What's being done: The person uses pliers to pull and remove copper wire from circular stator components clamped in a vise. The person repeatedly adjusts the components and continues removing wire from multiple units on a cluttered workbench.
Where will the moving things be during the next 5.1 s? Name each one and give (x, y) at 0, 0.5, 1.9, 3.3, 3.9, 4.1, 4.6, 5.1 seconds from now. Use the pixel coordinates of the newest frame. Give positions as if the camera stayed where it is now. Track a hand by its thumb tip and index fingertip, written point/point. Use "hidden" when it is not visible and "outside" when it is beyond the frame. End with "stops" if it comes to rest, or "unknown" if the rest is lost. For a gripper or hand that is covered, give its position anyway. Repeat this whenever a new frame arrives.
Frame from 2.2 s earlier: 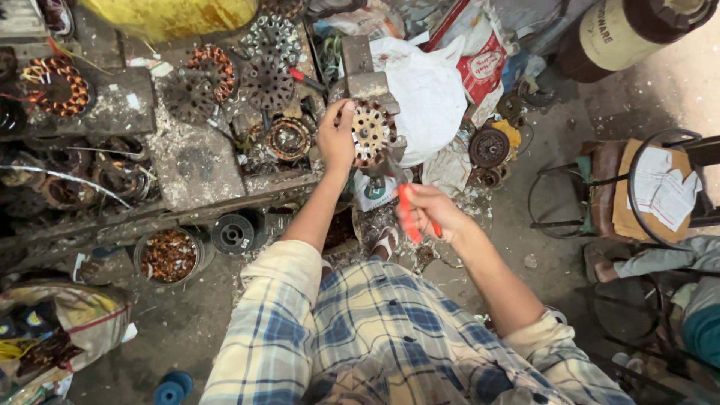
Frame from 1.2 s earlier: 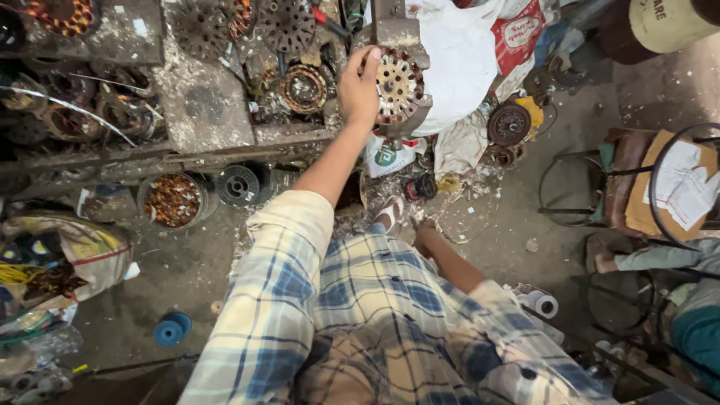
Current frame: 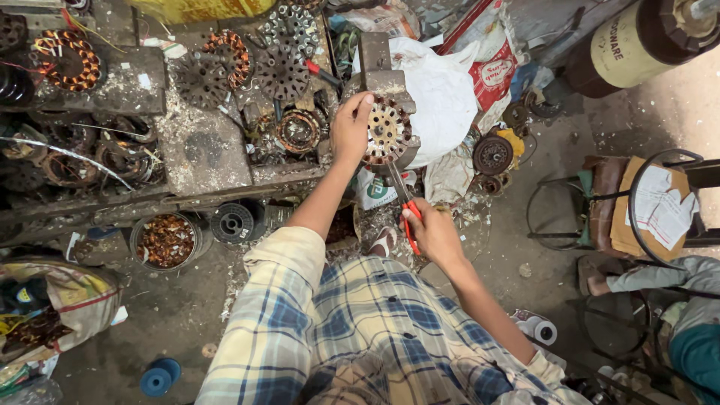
red-handled pliers: (407, 204) (403, 198) (414, 226) (391, 188) (412, 261) (418, 235) (403, 202) (388, 196)
left hand: (370, 97)/(368, 94) (369, 99)/(367, 97) (361, 100)/(359, 102) (364, 97)/(365, 94) (352, 109)/(350, 104) (355, 97)/(353, 104) (362, 94)/(365, 93) (362, 94)/(365, 92)
right hand: (404, 210)/(407, 216) (401, 202)/(399, 208) (412, 228)/(413, 230) (385, 191)/(388, 183) (405, 260)/(405, 256) (415, 237)/(413, 237) (402, 208)/(405, 207) (386, 195)/(380, 199)

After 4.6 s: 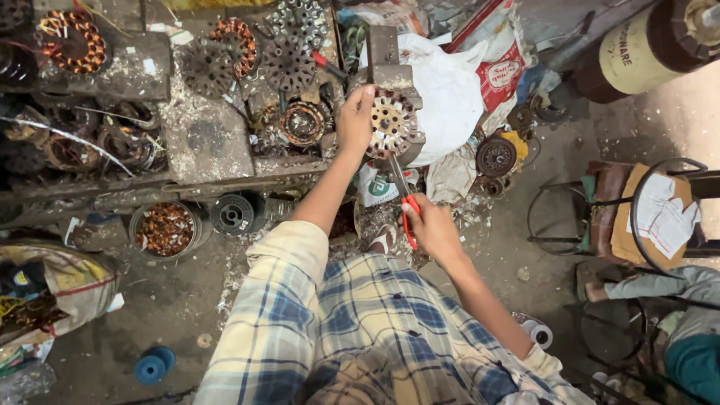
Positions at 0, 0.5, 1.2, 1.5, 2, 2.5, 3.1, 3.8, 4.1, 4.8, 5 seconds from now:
red-handled pliers: (406, 199) (391, 192) (413, 258) (417, 223) (407, 198) (404, 188) (391, 187) (414, 262) (422, 231) (422, 203) (409, 196)
round slotted metal stator: (386, 124) (385, 122) (384, 123) (374, 125) (380, 123) (383, 124) (385, 119) (381, 125) (368, 126) (377, 119) (379, 119)
left hand: (370, 88)/(372, 88) (369, 88)/(372, 87) (361, 92)/(365, 90) (356, 93)/(355, 104) (363, 90)/(365, 91) (363, 90)/(364, 91) (368, 85)/(368, 87) (367, 89)/(367, 90) (349, 97)/(344, 107) (367, 86)/(352, 96) (368, 84)/(352, 88)
right hand: (404, 205)/(408, 204) (389, 191)/(383, 195) (404, 260)/(407, 256) (415, 228)/(417, 227) (408, 205)/(410, 208) (402, 193)/(407, 196) (387, 185)/(379, 193) (405, 262)/(406, 260) (417, 230)/(411, 229) (419, 207)/(421, 208) (410, 201)/(412, 201)

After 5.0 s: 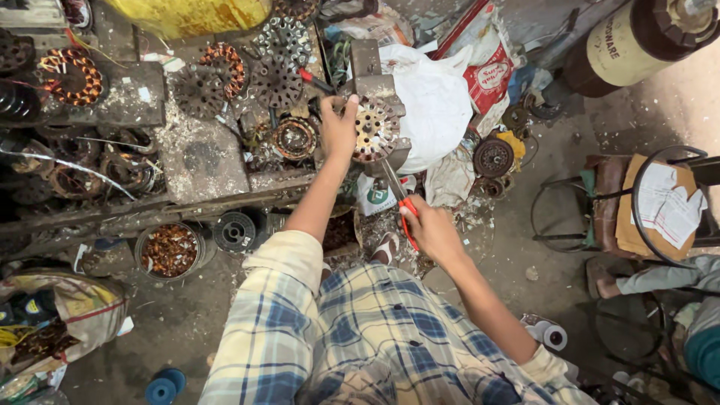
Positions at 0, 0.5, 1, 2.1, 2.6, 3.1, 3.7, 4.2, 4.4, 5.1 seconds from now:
red-handled pliers: (403, 202) (394, 187) (407, 193) (419, 236) (412, 197) (411, 191) (388, 182) (403, 266) (413, 253) (412, 191)
left hand: (355, 96)/(341, 100) (354, 98)/(353, 96) (362, 97)/(360, 96) (355, 96)/(350, 98) (362, 96)/(360, 93) (362, 100)/(361, 97) (356, 99)/(356, 94) (351, 105)/(351, 99) (353, 109)/(349, 107) (362, 96)/(363, 93)
right hand: (404, 208)/(407, 207) (394, 190)/(386, 195) (413, 180)/(408, 185) (414, 237)/(413, 239) (411, 204)/(412, 207) (409, 197)/(412, 203) (383, 184)/(387, 176) (406, 276)/(396, 263) (402, 259)/(403, 249) (408, 197)/(408, 199)

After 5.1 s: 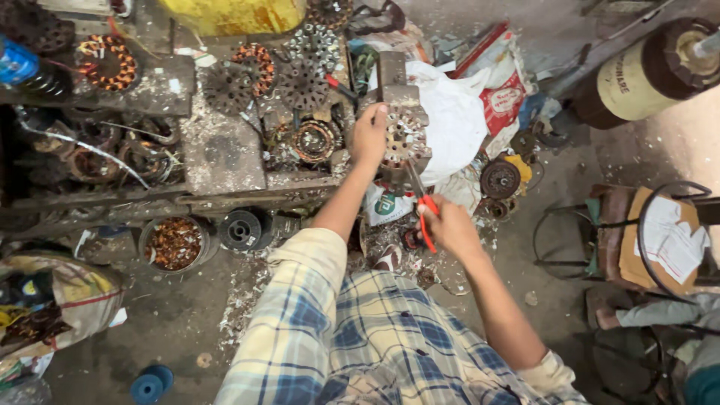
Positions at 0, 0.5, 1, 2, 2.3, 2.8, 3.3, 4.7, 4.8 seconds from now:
red-handled pliers: (424, 201) (404, 194) (399, 256) (413, 215) (414, 213) (404, 207) (413, 213) (433, 276) (433, 260)
left hand: (383, 106)/(384, 104) (382, 106)/(383, 103) (377, 111)/(377, 107) (384, 108)/(383, 105) (385, 109)/(384, 106) (385, 109)/(384, 106) (385, 108)/(385, 106) (367, 117)/(367, 114) (371, 115)/(370, 115)
right hand: (420, 206)/(419, 208) (396, 192)/(397, 193) (391, 251)/(391, 242) (411, 221)/(413, 224) (412, 219)/(411, 223) (407, 209)/(399, 212) (414, 219)/(403, 220) (423, 271)/(423, 274) (426, 256)/(423, 264)

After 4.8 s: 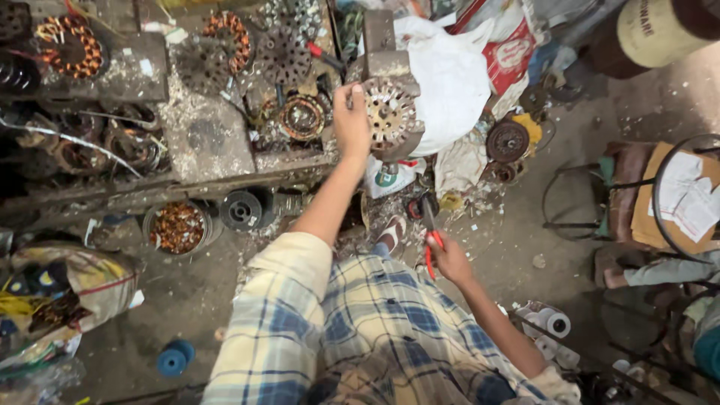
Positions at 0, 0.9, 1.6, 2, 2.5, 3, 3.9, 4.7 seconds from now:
red-handled pliers: (432, 235) (405, 189) (397, 233) (427, 230) (409, 194) (398, 178) (419, 224) (415, 192)
left hand: (358, 85)/(358, 84) (368, 79)/(370, 77) (367, 78)/(367, 74) (354, 90)/(357, 90) (370, 79)/(369, 73) (369, 79)/(369, 77) (355, 87)/(359, 85) (368, 79)/(370, 76)
right hand: (425, 232)/(423, 240) (404, 185)/(392, 184) (390, 234)/(389, 226) (420, 230)/(420, 231) (408, 201)/(410, 204) (403, 180)/(390, 181) (413, 226)/(418, 226) (411, 198)/(414, 203)

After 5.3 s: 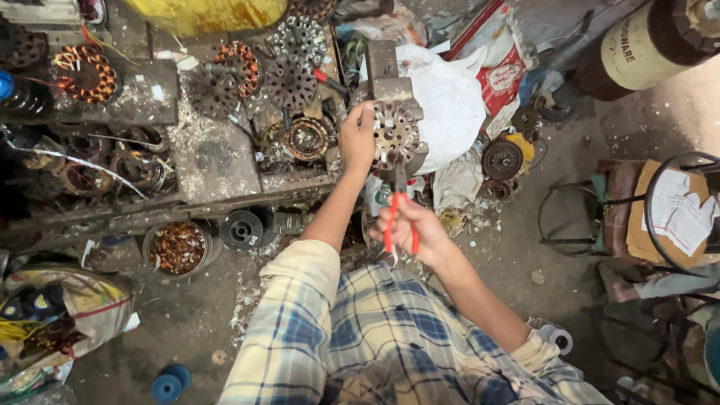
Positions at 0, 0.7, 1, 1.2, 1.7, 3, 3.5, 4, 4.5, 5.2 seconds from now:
red-handled pliers: (398, 200) (416, 271) (419, 234) (412, 215) (403, 198) (445, 281) (453, 309) (457, 272) (403, 193) (409, 166)
round slotted metal stator: (389, 135) (386, 136) (384, 135) (382, 138) (386, 134) (364, 140) (379, 100) (388, 124) (392, 120) (392, 126)
left hand: (369, 105)/(371, 102) (367, 107)/(371, 106) (359, 109)/(362, 111) (364, 102)/(360, 105) (365, 105)/(366, 105) (348, 116)/(354, 120) (390, 98)/(386, 84) (392, 169)/(395, 147) (394, 127)/(391, 105) (384, 119)/(391, 109)
right hand: (400, 198)/(390, 201) (409, 274)/(411, 271) (416, 237)/(416, 241) (410, 220)/(412, 225) (405, 196)/(391, 198) (435, 276)/(437, 262) (445, 297)/(444, 302) (454, 257)/(446, 258) (405, 200)/(393, 197) (416, 189)/(418, 177)

